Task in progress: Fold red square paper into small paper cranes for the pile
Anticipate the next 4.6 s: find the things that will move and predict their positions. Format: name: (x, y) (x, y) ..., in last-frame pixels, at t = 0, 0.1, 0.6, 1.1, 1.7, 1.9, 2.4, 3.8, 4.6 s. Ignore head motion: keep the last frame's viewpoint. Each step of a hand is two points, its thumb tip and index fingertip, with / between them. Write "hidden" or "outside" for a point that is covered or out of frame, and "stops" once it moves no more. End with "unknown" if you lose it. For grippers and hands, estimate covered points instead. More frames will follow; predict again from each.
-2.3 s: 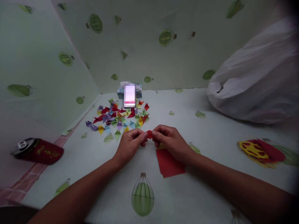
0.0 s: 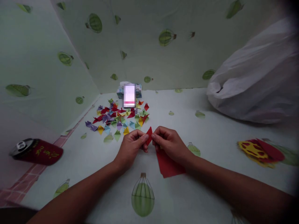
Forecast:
small folded red origami paper: (149, 136) (149, 135) (150, 136) (150, 136) (152, 140) (153, 138) (154, 135) (149, 147) (159, 145)
left hand: (150, 135)/(147, 140) (150, 134)/(147, 139) (149, 136)/(148, 140) (152, 136)/(150, 141) (156, 141)/(150, 146) (155, 140)/(151, 146) (151, 135)/(147, 143) (150, 137)/(149, 149) (155, 141)/(151, 151)
right hand: (150, 135)/(156, 141) (151, 133)/(155, 141) (151, 134)/(154, 140) (151, 134)/(154, 142) (152, 132)/(155, 142) (153, 131)/(157, 139) (155, 128)/(160, 137) (151, 153)/(158, 160) (159, 149)/(164, 156)

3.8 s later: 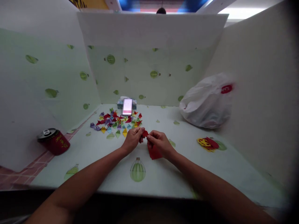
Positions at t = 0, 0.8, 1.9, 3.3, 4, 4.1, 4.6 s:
small folded red origami paper: (145, 134) (150, 134) stops
left hand: (146, 127)/(144, 137) (148, 132)/(145, 139) (152, 135)/(152, 140) (149, 135)/(150, 137) (149, 137)/(148, 136) (150, 137)/(148, 139) (150, 137)/(149, 140)
right hand: (146, 136)/(150, 141) (151, 135)/(153, 140) (152, 133)/(153, 137) (153, 137)/(152, 137) (151, 135)/(152, 139) stops

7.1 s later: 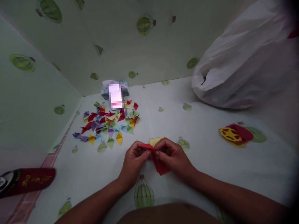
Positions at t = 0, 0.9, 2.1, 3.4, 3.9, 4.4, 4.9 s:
small folded red origami paper: (149, 147) (150, 152) (150, 148) (152, 149) (153, 151) (152, 155) (153, 154)
left hand: (152, 151)/(148, 148) (147, 148)/(149, 150) (149, 150)/(142, 140) (152, 153)/(152, 153) (151, 155)/(152, 155) (150, 152)/(149, 151) (149, 153)/(148, 151)
right hand: (156, 152)/(157, 152) (158, 153)/(155, 156) (151, 155)/(159, 161) (154, 153)/(156, 155) (155, 155)/(156, 156) (158, 155)/(154, 161) (156, 151)/(155, 156)

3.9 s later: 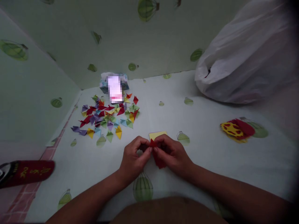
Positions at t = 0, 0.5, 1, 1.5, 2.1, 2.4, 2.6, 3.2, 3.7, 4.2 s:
left hand: (150, 148)/(152, 148) (149, 145)/(148, 145) (148, 147)/(147, 144) (149, 146)/(149, 144) (150, 145)/(151, 147) stops

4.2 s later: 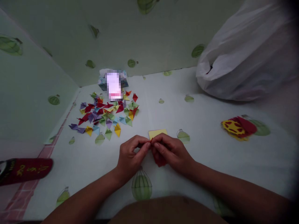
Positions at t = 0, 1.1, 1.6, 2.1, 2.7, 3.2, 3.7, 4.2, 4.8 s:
small folded red origami paper: (151, 142) (153, 146) (153, 144) (152, 148) (153, 146) (153, 149) (154, 150) (155, 155) (155, 154)
left hand: (149, 144)/(151, 146) (151, 146)/(152, 147) (153, 145)/(151, 148) (152, 144)/(151, 152) (152, 143)/(150, 150) (154, 146)/(152, 148) (155, 148)/(153, 150) (158, 151)/(155, 155) (159, 151)/(154, 159)
right hand: (155, 143)/(154, 147) (153, 141)/(158, 150) (153, 142)/(157, 147) (152, 144)/(152, 143) (152, 146)/(154, 146) (154, 147)/(156, 153) (153, 144)/(159, 154) (150, 146)/(161, 156) (151, 145)/(161, 157)

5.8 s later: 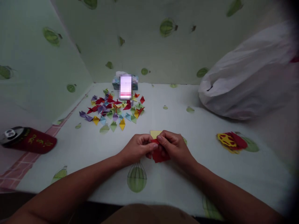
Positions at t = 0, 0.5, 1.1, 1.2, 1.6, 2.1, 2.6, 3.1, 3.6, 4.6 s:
left hand: (162, 145)/(154, 149) (160, 144)/(153, 148) (158, 140)/(155, 146) (157, 139)/(155, 145) (155, 141)/(153, 141) (153, 141)/(154, 143) (157, 142)/(153, 138) (157, 142)/(154, 139) (157, 143)/(154, 142) (157, 143)/(153, 139)
right hand: (157, 135)/(161, 146) (157, 137)/(160, 146) (157, 142)/(160, 144) stops

